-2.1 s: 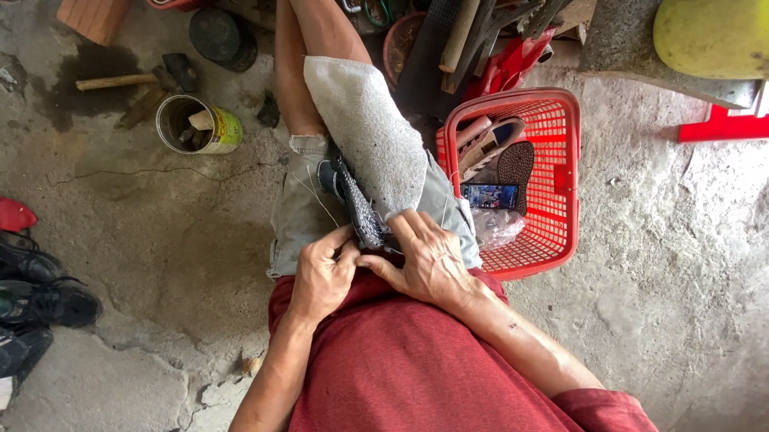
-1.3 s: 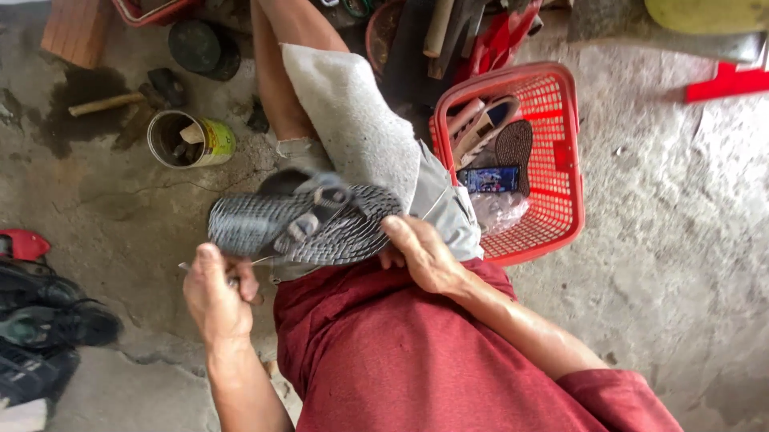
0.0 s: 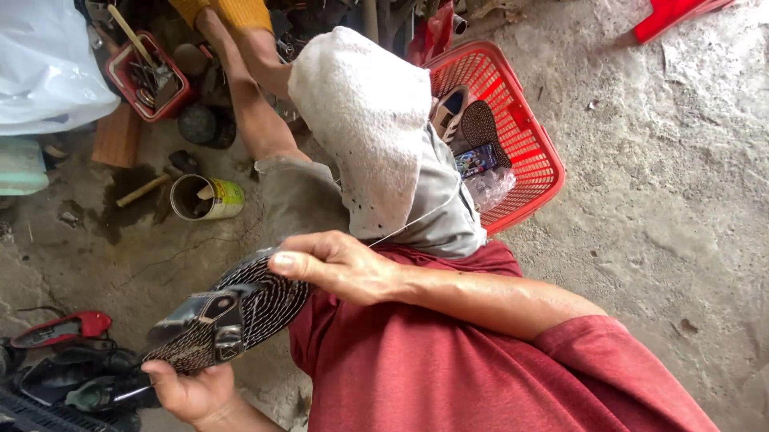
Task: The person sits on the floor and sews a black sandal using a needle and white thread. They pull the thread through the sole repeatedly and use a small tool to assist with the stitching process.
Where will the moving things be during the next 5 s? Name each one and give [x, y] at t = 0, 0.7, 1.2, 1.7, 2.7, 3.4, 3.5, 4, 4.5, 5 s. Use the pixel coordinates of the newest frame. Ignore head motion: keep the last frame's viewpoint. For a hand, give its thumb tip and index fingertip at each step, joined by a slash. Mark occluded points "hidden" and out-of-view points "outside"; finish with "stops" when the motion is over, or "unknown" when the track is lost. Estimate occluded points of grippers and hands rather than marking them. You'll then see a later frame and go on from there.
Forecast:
black sandal with white stitching: [226, 312] [256, 274] [255, 276] [274, 240] [315, 178] [334, 168] [334, 169] [325, 160] stops
wooden-handled stitching awl: [150, 388] [222, 344] [233, 350] [226, 314] hidden hidden hidden hidden hidden hidden
left hand: [143, 366]/[173, 316] [173, 330]/[202, 314] [167, 340]/[195, 338] [199, 278]/[221, 304] [302, 225]/[261, 183] [321, 204]/[277, 166] [320, 204]/[277, 166] [369, 175]/[350, 165] [342, 183]/[339, 189] [55, 8]/[75, 26]
right hand: [276, 262]/[297, 285] [330, 192]/[343, 223] [347, 175]/[332, 203] [342, 156]/[346, 189] [360, 113]/[371, 150] [380, 116]/[382, 144] [382, 112]/[384, 143] [376, 122]/[382, 107] [387, 122]/[392, 112] [382, 149]/[382, 146]

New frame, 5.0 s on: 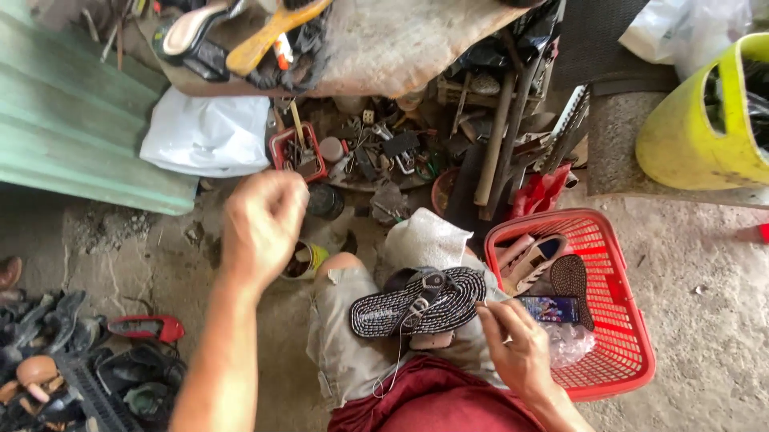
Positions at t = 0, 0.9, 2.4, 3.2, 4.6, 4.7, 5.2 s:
black sandal with white stitching: [418, 304] [418, 304] [418, 304] [418, 304] [446, 282] [451, 275] [441, 288]
small orange-topped lighter: [284, 52] hidden [407, 337] [413, 347] [421, 331] [423, 330] [433, 313]
left hand: [299, 186]/[302, 190] [278, 76]/[283, 61] [430, 346]/[430, 336] [433, 350]/[432, 351] [418, 334]/[423, 336] [419, 335]/[421, 332] [425, 302]/[434, 325]
right hand: [482, 315]/[482, 309] [480, 311]/[481, 302] [450, 330]/[446, 326] [453, 329]/[453, 319] [471, 308]/[468, 305] [475, 305]/[470, 303] [464, 308]/[463, 303]

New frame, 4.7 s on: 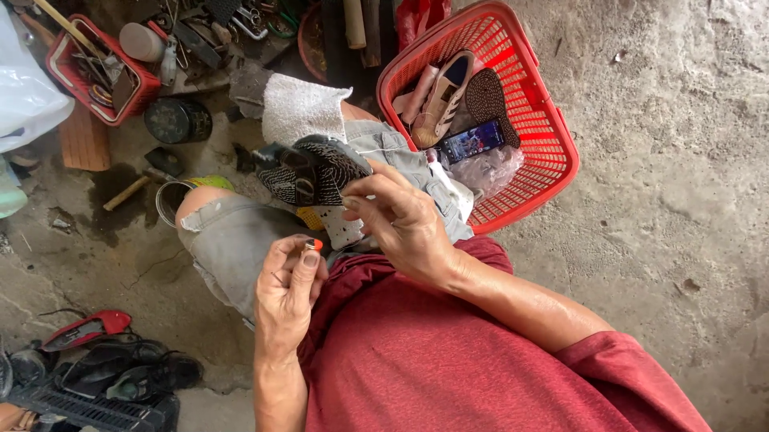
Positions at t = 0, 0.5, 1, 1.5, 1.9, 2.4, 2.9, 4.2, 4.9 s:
black sandal with white stitching: [312, 172] [311, 192] [310, 178] [312, 176] [306, 185] [312, 184] [314, 188] [193, 211] [269, 250]
wooden-handled stitching awl: hidden hidden hidden hidden hidden hidden hidden [201, 282] [187, 294]
small orange-topped lighter: [312, 247] [315, 224] [315, 205] [318, 198] [325, 207] [326, 205] [312, 208] [146, 252] [207, 266]
left hand: [312, 253]/[318, 246] [298, 216]/[328, 232] [320, 208]/[325, 205] [299, 187]/[334, 214] [306, 190]/[329, 226] [306, 195]/[328, 222] [289, 199]/[326, 219] [168, 242]/[175, 256] [240, 254]/[221, 256]
right hand: [350, 199]/[345, 199] [340, 208]/[337, 203] [344, 206]/[340, 200] [341, 212]/[337, 204] [336, 222]/[331, 217] [341, 222]/[340, 218] [343, 219]/[340, 213] [318, 261]/[324, 253] [313, 253]/[301, 242]

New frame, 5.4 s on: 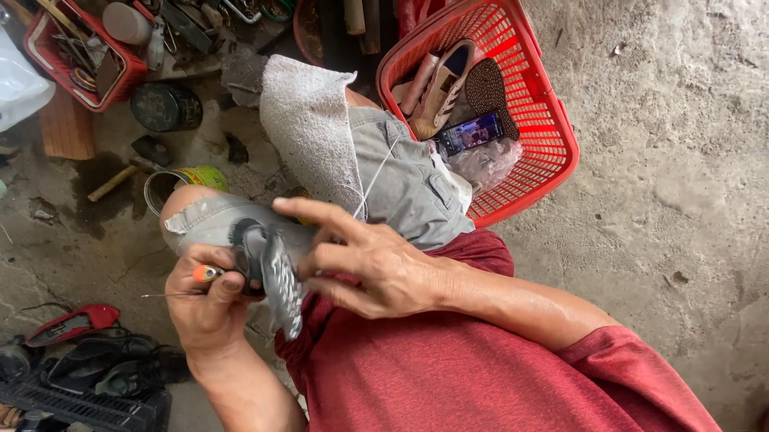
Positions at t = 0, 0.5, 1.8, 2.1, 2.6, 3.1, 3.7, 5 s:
black sandal with white stitching: [267, 274] [274, 293] [249, 260] [245, 261] [258, 214] [253, 219] [260, 213] [276, 209]
wooden-handled stitching awl: [180, 295] [195, 280] [168, 363] [136, 355] [209, 320] [218, 293] [224, 276] hidden
small orange-topped lighter: [205, 274] [229, 264] [203, 325] [181, 317] hidden hidden [267, 250] [289, 236]
left hand: [240, 275]/[231, 269] [271, 262]/[262, 271] [240, 307]/[225, 272] [227, 304]/[217, 303] [228, 270]/[258, 267] [250, 251]/[283, 253] [251, 238]/[286, 245] [272, 224]/[304, 232]
right hand: [309, 280]/[305, 278] [301, 285]/[290, 280] [294, 285]/[286, 284] [288, 290]/[288, 289] [296, 247]/[297, 246] [288, 247]/[288, 246] [289, 250]/[292, 244] [303, 250]/[303, 244]

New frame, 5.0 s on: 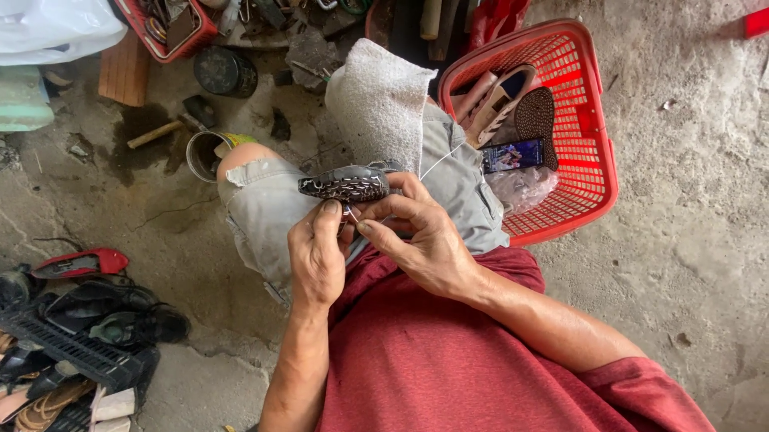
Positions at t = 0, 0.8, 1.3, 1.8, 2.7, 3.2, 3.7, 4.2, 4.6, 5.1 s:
black sandal with white stitching: [346, 184] [327, 208] [311, 210] [290, 199] [332, 201] [323, 217] [327, 201] [310, 223] [315, 221] [302, 231]
wooden-handled stitching awl: hidden [246, 273] [229, 286] [220, 292] [226, 300] [212, 306] [257, 303] [239, 309] [242, 306] [235, 308]
small orange-topped lighter: [345, 214] [268, 246] [247, 259] [230, 265] [230, 283] [215, 290] [221, 285] [198, 290] [206, 283] [196, 291]
left hand: [333, 199]/[358, 214] [306, 235]/[286, 218] [287, 236]/[280, 231] [275, 242]/[258, 229] [268, 266]/[257, 235] [258, 274]/[253, 246] [259, 267]/[262, 279] [221, 273]/[238, 270] [235, 265]/[249, 262] [222, 273]/[237, 268]
right hand: [365, 228]/[362, 223] [364, 241]/[365, 240] [373, 238]/[367, 232] [378, 224]/[372, 219] [392, 190]/[397, 214] [383, 187]/[403, 222] [391, 183]/[390, 200] [392, 175]/[400, 200] [392, 176]/[393, 203] [386, 178]/[402, 208]

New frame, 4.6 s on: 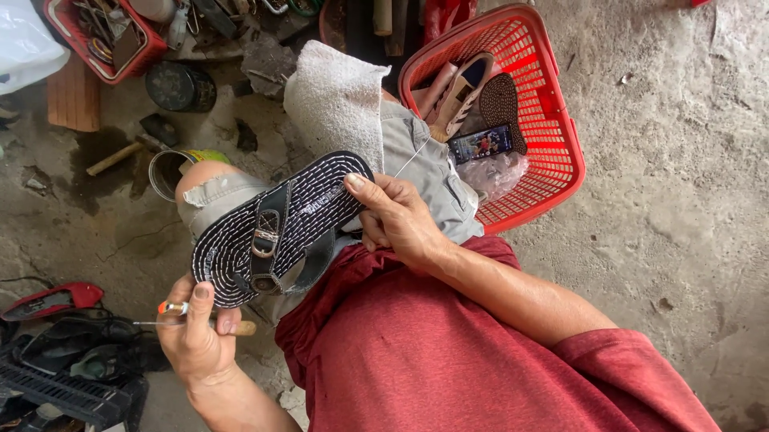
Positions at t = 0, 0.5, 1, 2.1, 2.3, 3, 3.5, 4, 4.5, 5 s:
black sandal with white stitching: [282, 230] [270, 242] [265, 244] [131, 237] [127, 260] [176, 260] [171, 236] [157, 184] [152, 173] [152, 173]
wooden-handled stitching awl: [214, 326] [207, 330] [204, 329] [186, 350] [197, 350] [224, 323] [227, 298] [225, 245] hidden hidden
small orange-topped lighter: [172, 308] [162, 317] [160, 318] [137, 354] [153, 356] [190, 323] [192, 299] [184, 246] [262, 283] [164, 275]
left hand: [201, 285]/[217, 280] [188, 296]/[205, 289] [186, 294]/[198, 279] [146, 329]/[137, 320] [162, 327]/[167, 340] [187, 300]/[204, 309] [193, 275]/[205, 290] [183, 227]/[199, 228] [272, 268]/[278, 271] [176, 264]/[192, 268]
right hand: [349, 178]/[355, 205] [345, 180]/[365, 208] [341, 184]/[345, 206] [365, 168]/[356, 174] [359, 169]/[355, 172] unknown

